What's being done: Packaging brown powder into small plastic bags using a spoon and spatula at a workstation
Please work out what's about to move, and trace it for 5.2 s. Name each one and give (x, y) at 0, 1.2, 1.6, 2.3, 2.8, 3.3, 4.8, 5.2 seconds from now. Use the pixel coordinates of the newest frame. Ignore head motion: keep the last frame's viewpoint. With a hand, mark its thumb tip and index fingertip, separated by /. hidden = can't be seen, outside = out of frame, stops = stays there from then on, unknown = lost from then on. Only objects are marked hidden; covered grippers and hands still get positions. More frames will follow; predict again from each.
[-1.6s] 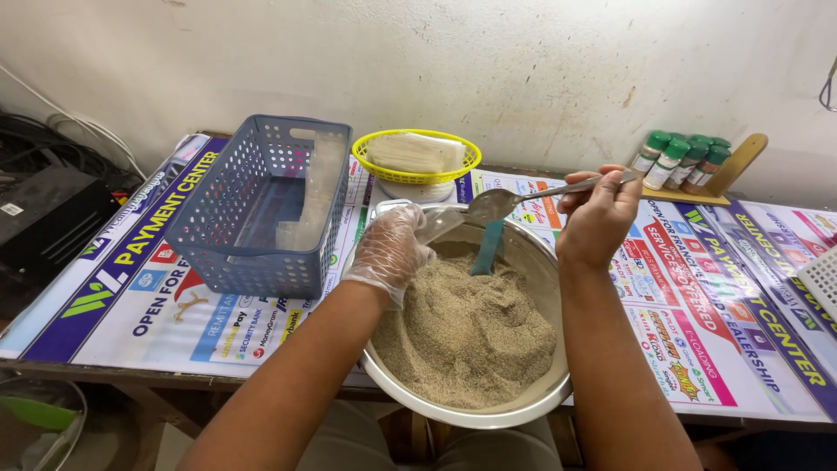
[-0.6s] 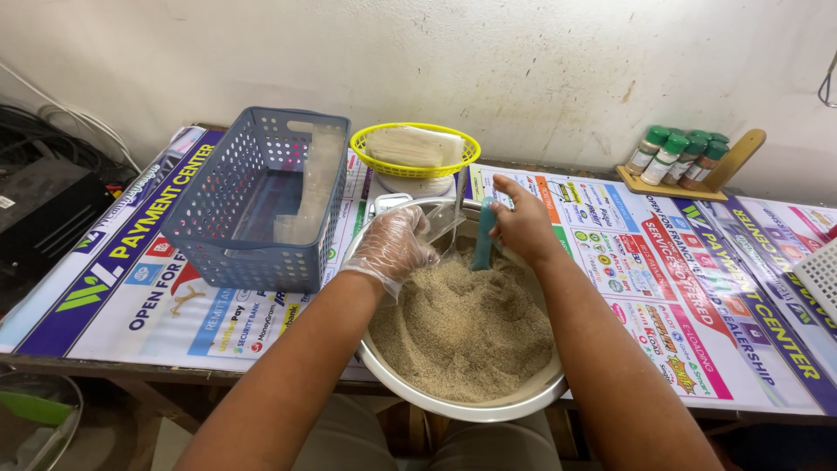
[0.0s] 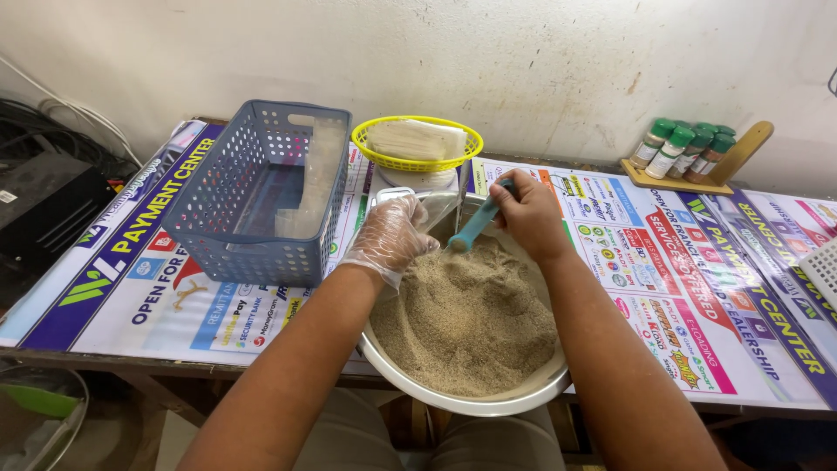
teal plastic measuring spoon: (479, 220) (492, 222) (492, 221) (500, 188) (480, 187) (497, 226) (481, 251) (481, 251)
small clear plastic bag: (437, 213) (434, 212) (435, 212) (440, 217) (440, 216) (436, 215) (450, 225) (453, 231)
left hand: (431, 244)/(427, 225) (423, 246)/(423, 227) (426, 247)/(422, 228) (437, 257)/(430, 233) (438, 255)/(431, 228) (436, 253)/(431, 222) (448, 256)/(453, 244) (446, 257)/(453, 249)
right hand: (490, 187)/(490, 192) (507, 192)/(504, 193) (511, 193)/(507, 193) (537, 165)/(529, 167) (513, 178)/(519, 172) (502, 194)/(499, 196) (457, 206)/(459, 208) (447, 207)/(453, 210)

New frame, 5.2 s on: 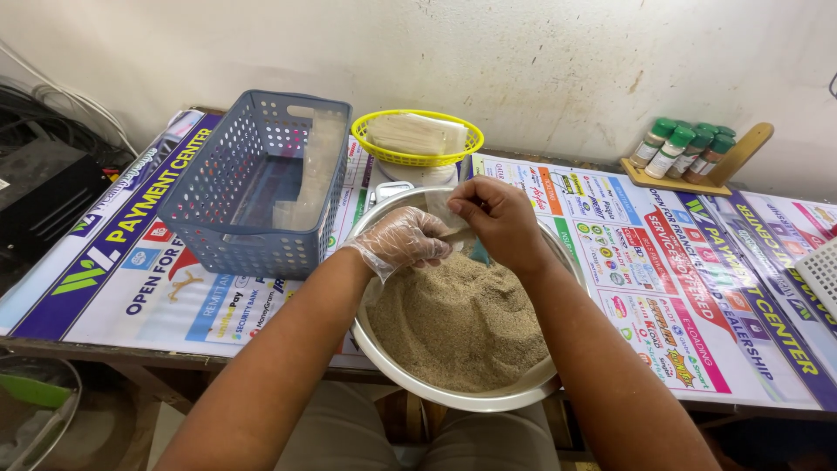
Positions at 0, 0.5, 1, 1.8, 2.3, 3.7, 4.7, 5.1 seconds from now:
small clear plastic bag: (454, 225) (455, 222) (450, 219) (315, 146) (286, 219) hidden hidden hidden
left hand: (446, 251)/(453, 244) (448, 236)/(452, 231) (445, 231)/(446, 227) (316, 146)/(324, 142) (288, 236)/(303, 227) (285, 250)/(279, 234) (252, 117)/(282, 167) (315, 197)/(327, 152)
right hand: (449, 201)/(454, 205) (452, 197)/(456, 198) (453, 202)/(456, 202) (470, 183)/(474, 196) (470, 190)/(474, 203) (468, 200)/(473, 207) stops

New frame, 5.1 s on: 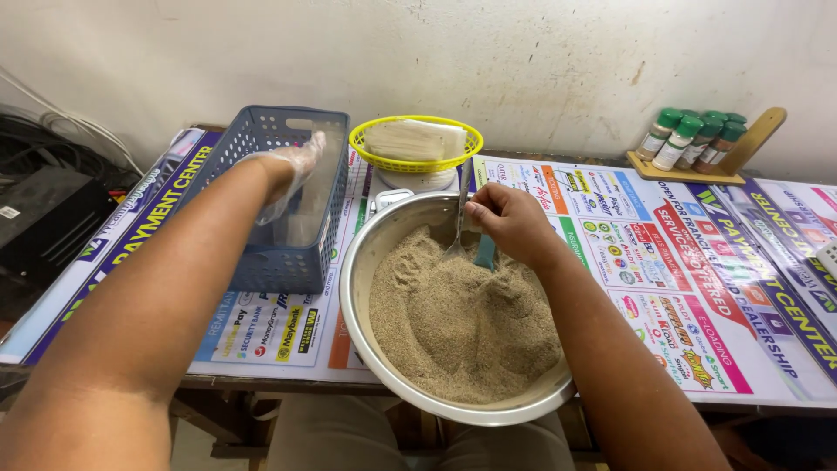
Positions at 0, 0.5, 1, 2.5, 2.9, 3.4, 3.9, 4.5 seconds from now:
metal spoon: (462, 207) (460, 208) (460, 208) (512, 189) (516, 182) (497, 189) (489, 196) (534, 178)
small clear plastic bag: hidden hidden hidden (433, 222) (432, 224) (432, 227) (445, 221) (435, 204)
left hand: (312, 207)/(323, 162) (419, 147)/(418, 147) (416, 138)/(416, 144) (432, 216)/(434, 217) (435, 231)/(423, 226) (436, 220)/(435, 217) (432, 203)/(438, 209) (427, 224)/(437, 191)
right hand: (469, 204)/(472, 210) (486, 195)/(488, 197) (485, 196)/(484, 201) (589, 154)/(581, 161) (584, 148)/(575, 160) (546, 150)/(533, 163) (525, 164)/(508, 170) (614, 159)/(592, 156)

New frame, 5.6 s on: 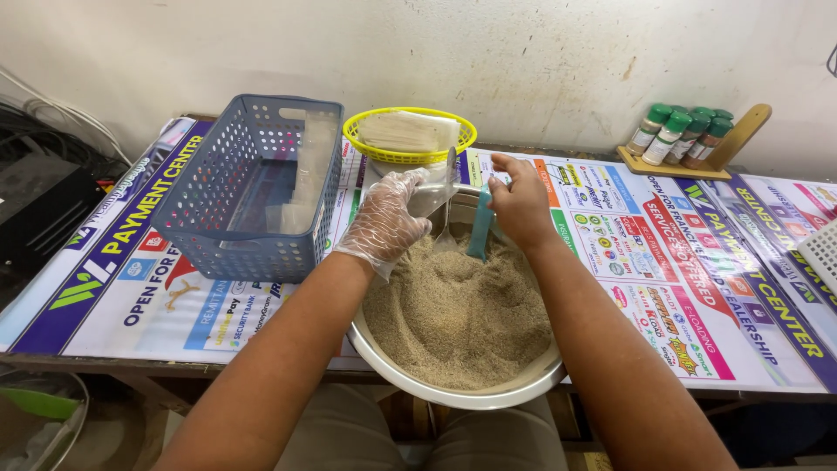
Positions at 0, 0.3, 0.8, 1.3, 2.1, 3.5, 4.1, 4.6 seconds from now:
teal plastic measuring spoon: (481, 226) (480, 224) (470, 212) (451, 250) (486, 194) (475, 173) (488, 206) (476, 239)
left hand: (425, 220)/(427, 177) (424, 217)/(429, 181) (423, 215)/(428, 179) (424, 213)/(426, 175) (404, 206)/(408, 159) (415, 218)/(414, 168) (420, 215)/(416, 164) (439, 228)/(434, 181)
right hand: (491, 180)/(492, 156) (483, 196)/(482, 172) (488, 176)/(482, 183) (460, 219)/(457, 226) (517, 173)/(514, 179) (525, 153)/(515, 153) (497, 182)/(494, 177) (504, 187)/(510, 163)

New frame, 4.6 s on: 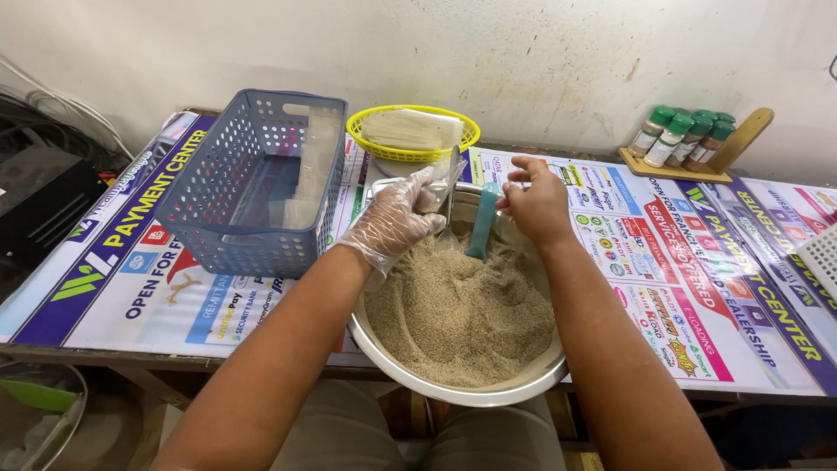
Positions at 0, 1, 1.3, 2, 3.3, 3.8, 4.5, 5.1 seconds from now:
metal spoon: (451, 196) (451, 196) (451, 196) (451, 196) (451, 196) (451, 196) (457, 201) (467, 202)
small clear plastic bag: (439, 187) (449, 206) (451, 206) (419, 164) (287, 215) (292, 215) (284, 220) (284, 220)
left hand: (443, 226)/(437, 179) (445, 230)/(447, 223) (441, 210)/(447, 216) (413, 159)/(422, 159) (281, 242)/(271, 237) (271, 251)/(279, 238) (308, 161)/(295, 159) (411, 134)/(411, 136)
right hand: (507, 186)/(513, 162) (462, 207)/(461, 206) (467, 195)/(469, 196) (473, 179)/(469, 186) (469, 193)/(467, 196) (469, 196)/(467, 198) (461, 184)/(459, 173) (441, 205)/(454, 181)

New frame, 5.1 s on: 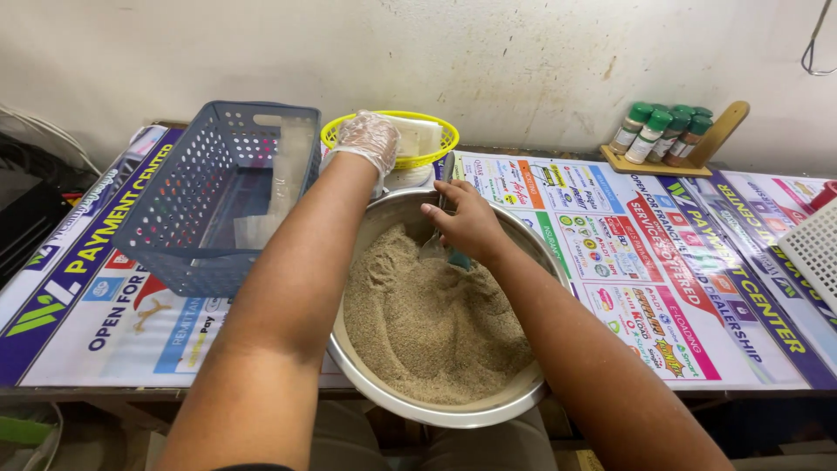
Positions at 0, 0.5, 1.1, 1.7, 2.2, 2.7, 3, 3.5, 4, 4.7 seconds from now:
metal spoon: (443, 207) (439, 217) (449, 221) (444, 223) (444, 215) (448, 219) (460, 206) (483, 208) (517, 165) (509, 165)
teal plastic measuring spoon: (460, 256) (464, 263) (464, 251) (459, 248) (459, 245) (462, 248) (460, 237) stops
small clear plastic bag: hidden hidden hidden hidden (412, 124) (453, 119) (440, 142) (421, 191) stops
large metal bowl of brown powder: (447, 307) (449, 323) (452, 330) (454, 330) (458, 328) (460, 331) (454, 317) stops
left hand: (388, 138)/(389, 140) (384, 146)/(384, 147) (383, 136)/(382, 140) (379, 132)/(382, 139) (391, 114)/(395, 120) (454, 131)/(449, 125) (440, 150)/(432, 130) (435, 192)/(431, 183) (426, 191)/(427, 188) (428, 197)/(429, 198)
right hand: (420, 210)/(433, 184) (429, 227)/(430, 194) (437, 226)/(434, 196) (436, 226)/(433, 197) (440, 228)/(434, 198) (435, 215)/(437, 193) (465, 190)/(468, 179) (524, 157)/(522, 162) (587, 151)/(586, 156) (574, 150)/(573, 154)

